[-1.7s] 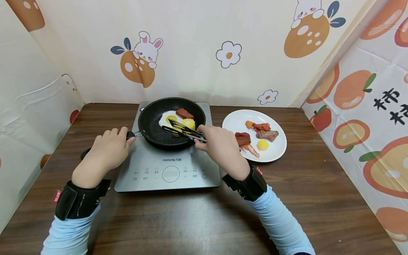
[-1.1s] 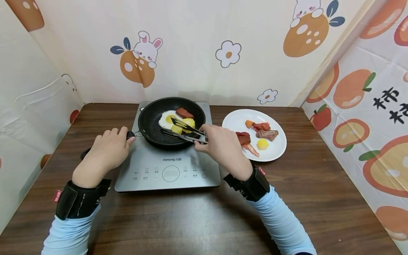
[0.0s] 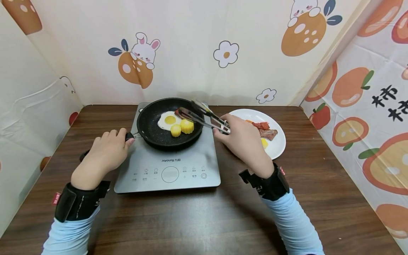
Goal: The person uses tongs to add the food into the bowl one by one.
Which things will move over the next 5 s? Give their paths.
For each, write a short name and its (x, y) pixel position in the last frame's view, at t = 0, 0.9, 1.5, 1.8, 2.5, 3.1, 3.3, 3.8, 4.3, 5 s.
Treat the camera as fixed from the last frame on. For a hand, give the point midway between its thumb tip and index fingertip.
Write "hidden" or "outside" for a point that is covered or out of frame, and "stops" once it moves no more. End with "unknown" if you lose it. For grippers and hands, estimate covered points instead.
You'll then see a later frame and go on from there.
metal tongs: (205, 118) (263, 113) (269, 125) (270, 123) (271, 126) (269, 119) (265, 119) (249, 112) (219, 105) (167, 114)
red-brown chicken drumstick: (261, 125) (261, 125) (261, 125) (262, 127) (262, 126) (262, 120) (258, 119) (240, 111) (208, 105) (158, 121)
right hand: (218, 126) (274, 121) (282, 130) (284, 129) (285, 132) (281, 128) (276, 128) (262, 121) (231, 117) (181, 123)

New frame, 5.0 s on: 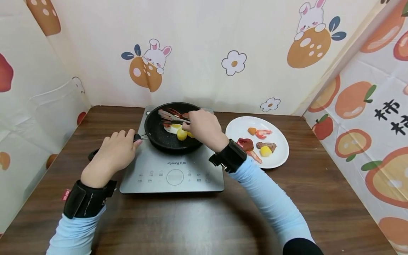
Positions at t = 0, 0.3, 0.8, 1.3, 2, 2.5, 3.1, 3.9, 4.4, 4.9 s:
metal tongs: (175, 117) (172, 118) (171, 121) (171, 122) (174, 122) (193, 122) (223, 119) (259, 127) (262, 131) (261, 131)
right hand: (189, 126) (186, 127) (183, 127) (182, 126) (188, 128) (204, 127) (234, 127) (272, 140) (274, 143) (272, 141)

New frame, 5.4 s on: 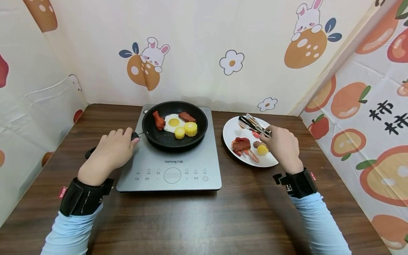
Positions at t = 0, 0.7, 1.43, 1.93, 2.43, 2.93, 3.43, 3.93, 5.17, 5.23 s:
metal tongs: (254, 125) (230, 113) (191, 119) (192, 119) (192, 119) (191, 118) (191, 116) (201, 116) (261, 129) (264, 130)
small orange food piece: (244, 123) (216, 110) (180, 120) stops
right hand: (265, 135) (241, 121) (202, 126) (205, 129) (205, 128) (203, 127) (203, 123) (210, 122) (271, 134) (274, 136)

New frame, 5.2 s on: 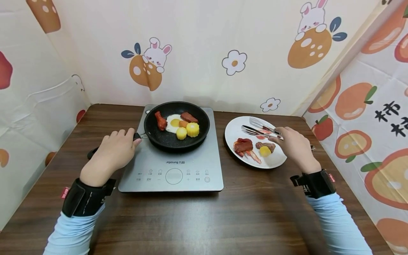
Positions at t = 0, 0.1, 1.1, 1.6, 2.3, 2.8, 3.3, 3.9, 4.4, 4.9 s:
metal tongs: (264, 130) (267, 130) (278, 132) (275, 131) (276, 132) (274, 130) (264, 122) (225, 106) (194, 106) (186, 107)
red and white shrimp: (263, 134) (263, 134) (263, 134) (263, 131) (261, 134) (259, 132) (248, 122) (209, 109) (180, 111) (173, 114)
right hand: (274, 135) (277, 137) (290, 137) (286, 136) (288, 139) (286, 138) (276, 129) (238, 115) (206, 111) (195, 112)

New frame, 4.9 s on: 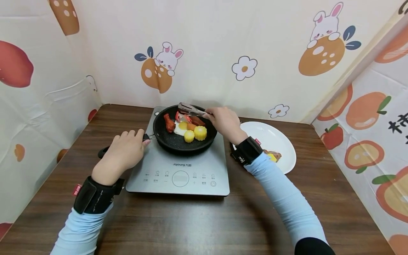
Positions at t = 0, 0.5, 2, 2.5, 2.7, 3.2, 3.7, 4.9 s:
metal tongs: (194, 110) (194, 110) (207, 119) (228, 127) (241, 133) (263, 151) (270, 154) (270, 153)
right hand: (204, 115) (204, 116) (217, 123) (240, 133) (252, 140) (276, 158) (284, 160) (285, 160)

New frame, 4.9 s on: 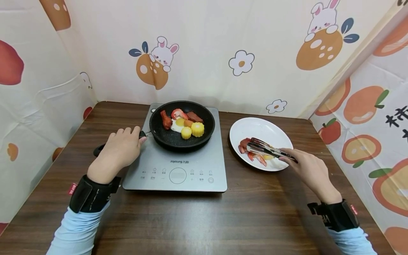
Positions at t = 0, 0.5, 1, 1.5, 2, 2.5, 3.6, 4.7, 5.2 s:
metal tongs: (268, 149) (265, 148) (260, 141) (240, 131) (206, 128) (189, 133) (186, 136) (190, 135) (209, 132)
dark red meat slice: (248, 144) (245, 143) (240, 134) (217, 125) (183, 123) (168, 131) (167, 133) (167, 134) (170, 135)
right hand: (282, 156) (280, 156) (275, 149) (254, 138) (221, 132) (200, 138) (195, 143) (202, 139) (223, 139)

